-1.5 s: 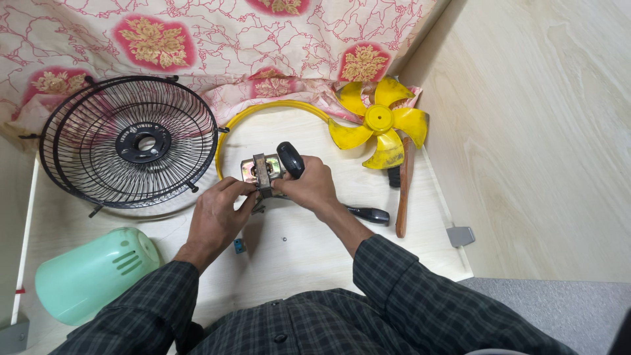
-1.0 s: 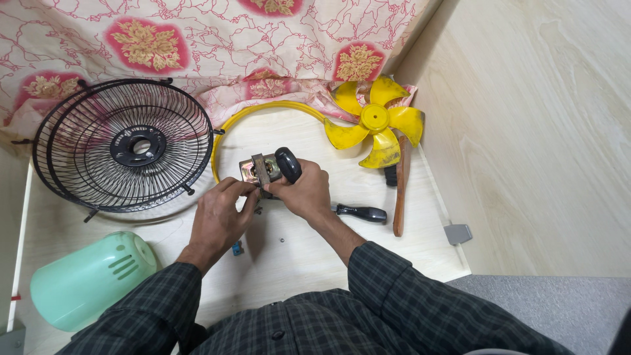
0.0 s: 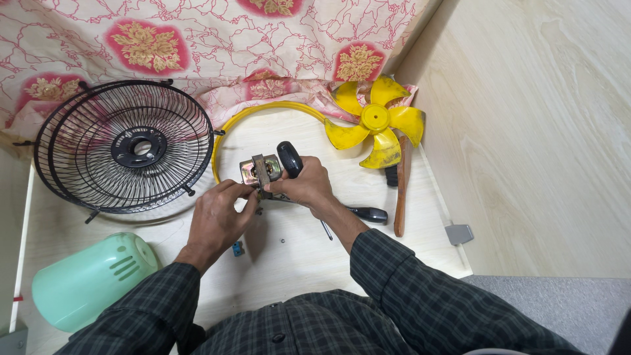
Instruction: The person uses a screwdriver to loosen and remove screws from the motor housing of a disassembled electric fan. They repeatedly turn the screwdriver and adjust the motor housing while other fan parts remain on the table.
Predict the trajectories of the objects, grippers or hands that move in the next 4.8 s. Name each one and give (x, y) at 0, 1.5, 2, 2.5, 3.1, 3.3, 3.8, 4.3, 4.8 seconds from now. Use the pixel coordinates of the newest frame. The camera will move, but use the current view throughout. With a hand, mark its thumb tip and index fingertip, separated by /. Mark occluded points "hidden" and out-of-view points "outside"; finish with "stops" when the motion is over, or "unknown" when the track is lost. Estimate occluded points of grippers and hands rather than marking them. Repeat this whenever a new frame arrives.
black-handled screwdriver: (293, 168) (293, 166) (302, 162) (335, 165) (333, 168) stops
right hand: (267, 190)/(285, 183) (266, 190)/(285, 181) (275, 171)/(290, 175) (365, 131)/(344, 154) (359, 137)/(342, 159) (347, 141)/(338, 161) (354, 148)/(347, 160) (349, 149)/(342, 161) (349, 147)/(341, 160)

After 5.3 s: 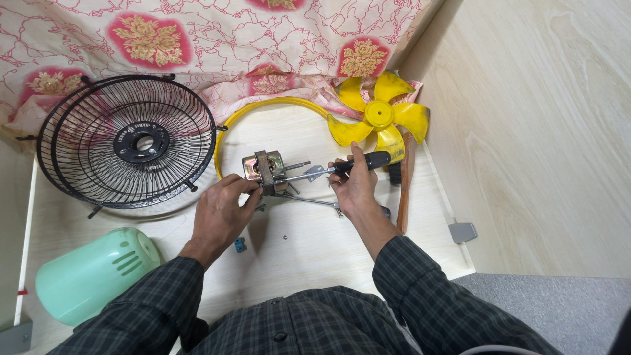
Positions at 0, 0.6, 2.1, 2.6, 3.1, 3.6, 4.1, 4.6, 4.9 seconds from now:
black-handled screwdriver: (339, 168) (335, 166) (333, 166) (333, 165) (346, 173) (285, 167) stops
right hand: (353, 145)/(351, 158) (341, 146)/(341, 156) (332, 162)/(341, 154) (338, 153)/(346, 157) (360, 144)/(357, 148) (267, 181)/(283, 186) (267, 181)/(284, 183) stops

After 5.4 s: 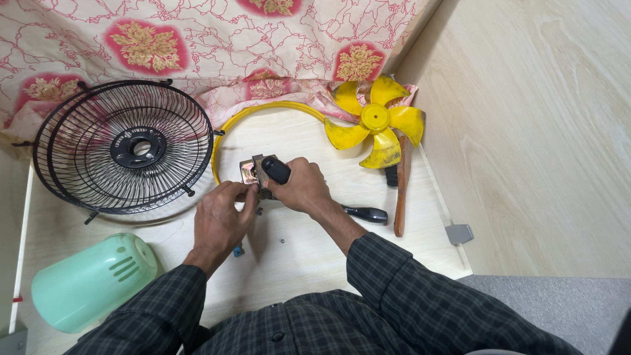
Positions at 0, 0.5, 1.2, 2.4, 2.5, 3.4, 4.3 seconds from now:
black-handled screwdriver: (279, 173) (279, 172) (331, 165) stops
right hand: (266, 187)/(282, 185) (266, 187)/(283, 184) (325, 128)/(326, 135) (352, 149)/(341, 155) (352, 148)/(341, 155) (331, 165)/(342, 159) (339, 159)/(344, 154)

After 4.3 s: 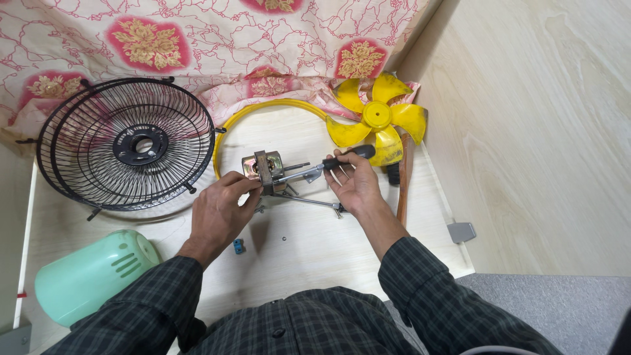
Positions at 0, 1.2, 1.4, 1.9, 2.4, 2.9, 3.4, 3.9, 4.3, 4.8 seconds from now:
black-handled screwdriver: (330, 164) (331, 168) (331, 163) (333, 170) (307, 149) (292, 171) stops
right hand: (341, 155)/(346, 150) (343, 152)/(342, 155) (341, 156)/(350, 156) (352, 154)/(359, 150) (284, 160)/(284, 149) (271, 183)/(283, 186) (272, 181)/(284, 180) (273, 180)/(285, 186) stops

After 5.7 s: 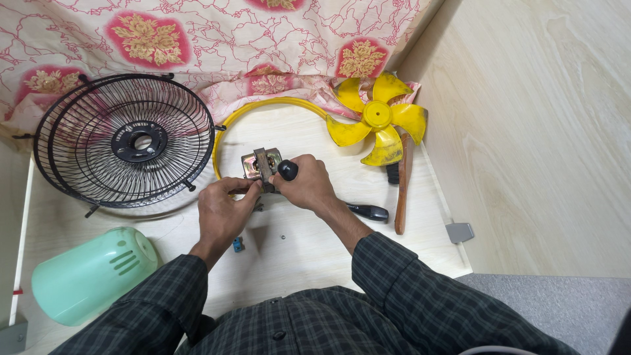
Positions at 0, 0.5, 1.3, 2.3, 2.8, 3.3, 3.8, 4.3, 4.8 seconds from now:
black-handled screwdriver: (288, 171) (288, 171) (286, 170) (285, 169) (347, 154) (332, 163) stops
left hand: (258, 187)/(254, 187) (257, 185)/(253, 184) (255, 183)/(255, 184) (252, 181)/(252, 181) (260, 183)/(257, 175) (258, 185)/(258, 176) stops
right hand: (273, 179)/(285, 185) (272, 178)/(285, 186) (270, 178)/(282, 182) (268, 179)/(280, 183) (359, 125)/(366, 116) (360, 145)/(357, 147) (361, 149)/(359, 152) stops

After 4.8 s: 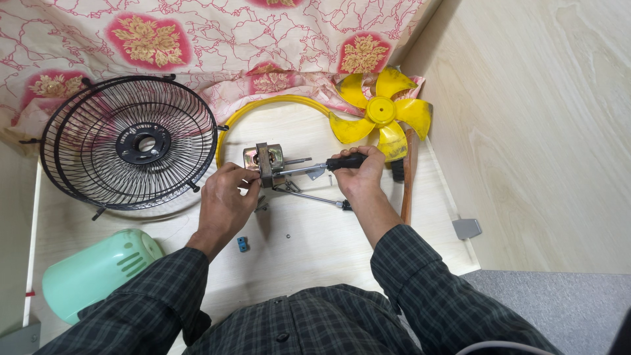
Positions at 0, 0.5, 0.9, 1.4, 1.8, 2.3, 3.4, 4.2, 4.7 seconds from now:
black-handled screwdriver: (332, 164) (332, 168) (331, 163) (331, 158) (332, 159) (331, 160) (340, 160) (284, 156) (278, 153)
right hand: (361, 149)/(360, 151) (359, 153)/(356, 157) (357, 150)/(353, 150) (347, 144)/(354, 149) (356, 139)/(353, 143) (351, 144)/(356, 143) (333, 124)/(336, 121) (269, 172)/(277, 167) (267, 173)/(275, 167)

